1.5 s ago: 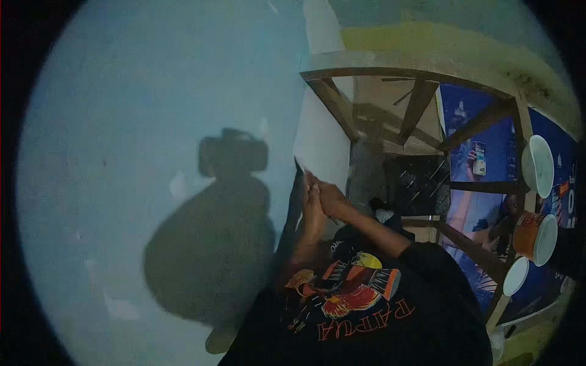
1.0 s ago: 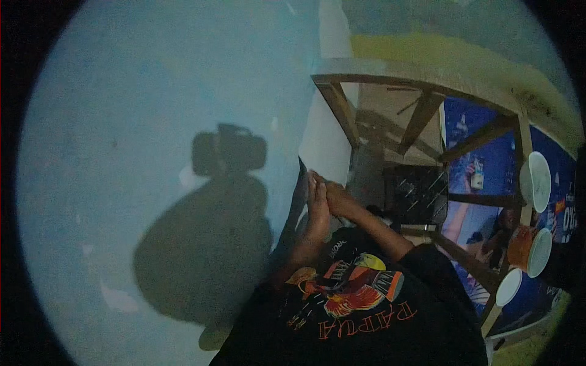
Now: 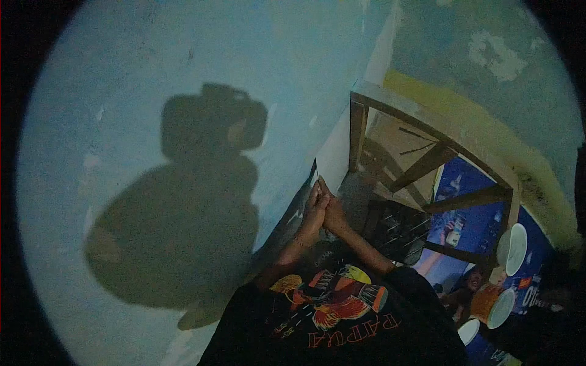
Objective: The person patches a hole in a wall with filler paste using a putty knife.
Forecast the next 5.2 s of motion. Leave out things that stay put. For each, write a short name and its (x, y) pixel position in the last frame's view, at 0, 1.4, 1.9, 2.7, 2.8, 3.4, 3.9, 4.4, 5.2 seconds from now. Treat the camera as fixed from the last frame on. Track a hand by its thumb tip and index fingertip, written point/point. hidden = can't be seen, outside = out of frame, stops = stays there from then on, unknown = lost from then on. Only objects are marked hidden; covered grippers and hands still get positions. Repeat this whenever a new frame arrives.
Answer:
metal putty knife: (319, 178) (312, 192) (308, 193) (320, 193) (321, 189) (316, 194) (321, 188) (320, 197) (326, 192)
left hand: (325, 196)/(315, 185) (320, 228)/(312, 213) (323, 233)/(310, 218) (339, 234)/(324, 218) (337, 230)/(322, 214) (330, 246)/(324, 234) (331, 240)/(324, 232) (321, 226)/(316, 217) (332, 219)/(329, 208)
right hand: (313, 203)/(319, 182) (312, 196)/(317, 178) (311, 198)/(313, 182) (321, 197)/(320, 183) (320, 194)/(321, 181) (318, 201)/(318, 186) (319, 196)/(321, 183) (318, 201)/(320, 187) (324, 207)/(324, 184)

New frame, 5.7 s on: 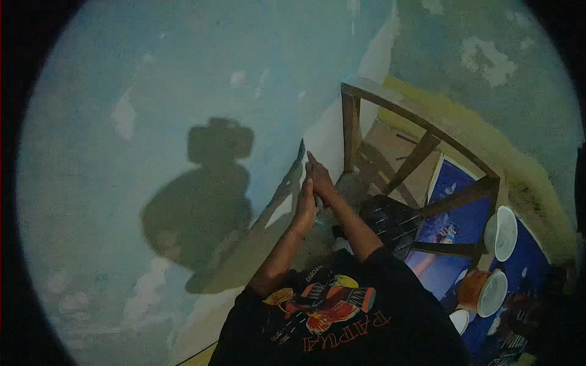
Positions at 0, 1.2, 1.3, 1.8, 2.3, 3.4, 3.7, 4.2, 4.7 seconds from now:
metal putty knife: (309, 160) (313, 155) (318, 156) (311, 156) (318, 152) (321, 152) (314, 153) (321, 149) (315, 153)
left hand: (310, 180)/(307, 181) (315, 175)/(316, 176) (316, 176)/(317, 178) (314, 178)/(312, 178) (318, 171)/(320, 173) (321, 171)/(322, 175) (317, 170)/(319, 173) (324, 166)/(326, 171) (323, 173)/(326, 174)
right hand: (306, 163)/(309, 154) (312, 165)/(316, 149) (311, 169)/(311, 151) (309, 166)/(313, 150) (314, 159)/(319, 146) (316, 163)/(316, 150) (312, 164)/(316, 149) (318, 164)/(318, 149) (316, 158)/(317, 146)

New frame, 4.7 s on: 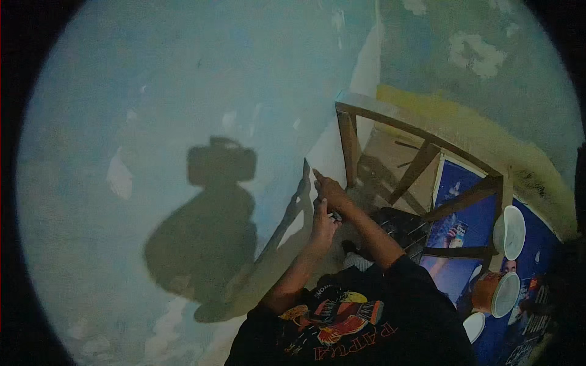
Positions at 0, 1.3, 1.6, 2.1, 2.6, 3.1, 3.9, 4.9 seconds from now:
metal putty knife: (315, 177) (317, 175) (317, 175) (320, 175) (311, 181) (316, 176) (315, 172) (336, 132)
left hand: (325, 197)/(328, 197) (331, 196)/(329, 197) (329, 200)/(327, 198) (335, 201)/(330, 199) (328, 205)/(323, 200) (328, 205)/(323, 204) (334, 195)/(323, 192) (336, 152)/(332, 155)
right hand: (316, 181)/(317, 168) (319, 184)/(320, 170) (316, 182)/(318, 170) (319, 180)/(319, 168) (313, 186)/(315, 174) (314, 181)/(315, 170) (316, 176)/(316, 169) (334, 140)/(336, 131)

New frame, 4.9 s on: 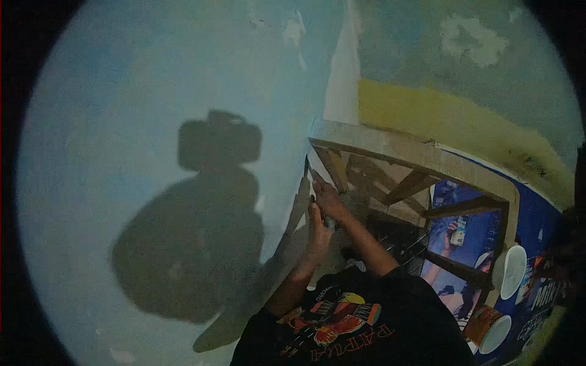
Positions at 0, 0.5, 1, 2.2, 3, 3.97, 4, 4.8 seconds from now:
metal putty knife: (312, 175) (308, 178) (308, 169) (330, 183) (283, 335) (253, 355) (253, 355) (257, 350)
left hand: (315, 208)/(312, 201) (308, 197)/(316, 194) (314, 187)/(308, 183) (320, 219)/(318, 219) (286, 325)/(291, 321) (253, 352)/(259, 340) (254, 351)/(258, 341) (264, 350)/(263, 344)
right hand: (312, 186)/(312, 171) (310, 187)/(311, 174) (309, 179)/(314, 163) (310, 216)/(312, 206) (303, 347)/(291, 337) (267, 354)/(261, 348) (267, 354)/(261, 348) (278, 348)/(265, 346)

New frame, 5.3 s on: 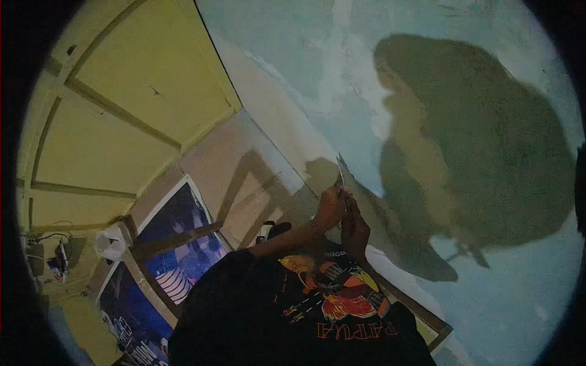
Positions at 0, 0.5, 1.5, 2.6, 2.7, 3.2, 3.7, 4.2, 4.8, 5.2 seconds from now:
metal putty knife: (343, 176) (339, 176) (342, 170) (337, 166) (337, 167) (334, 164) (328, 159) (328, 161) (324, 157) (322, 157)
left hand: (347, 188)/(347, 184) (343, 189)/(346, 182) (345, 181)/(341, 180) (335, 178)/(333, 182) (334, 178)/(334, 185) (333, 180)/(332, 183) (328, 173)/(326, 173) stops
right hand: (348, 217)/(353, 200) (345, 217)/(351, 201) (339, 201)/(342, 185) (333, 190)/(335, 179) (333, 191)/(336, 180) (328, 192)/(334, 177) (325, 183)/(328, 171) (323, 184)/(327, 172) (314, 190)/(325, 169) (318, 180)/(323, 169)

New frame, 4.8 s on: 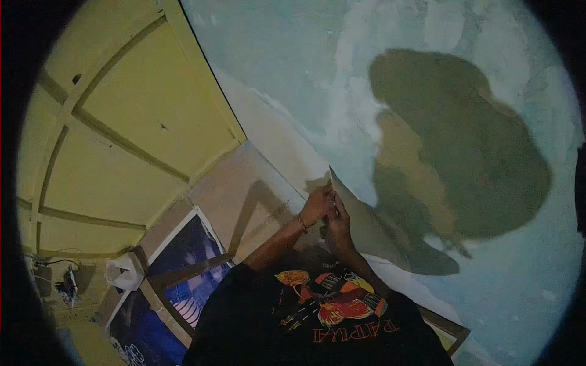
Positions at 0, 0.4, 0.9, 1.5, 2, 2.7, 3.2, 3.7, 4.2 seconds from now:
right hand: (324, 215)/(333, 195) (328, 206)/(331, 196) (326, 204)/(329, 192) (324, 200)/(327, 189) (321, 201)/(326, 189) (326, 199)/(326, 188) (314, 199)/(322, 185) (319, 205)/(326, 187) (330, 198)/(330, 189)

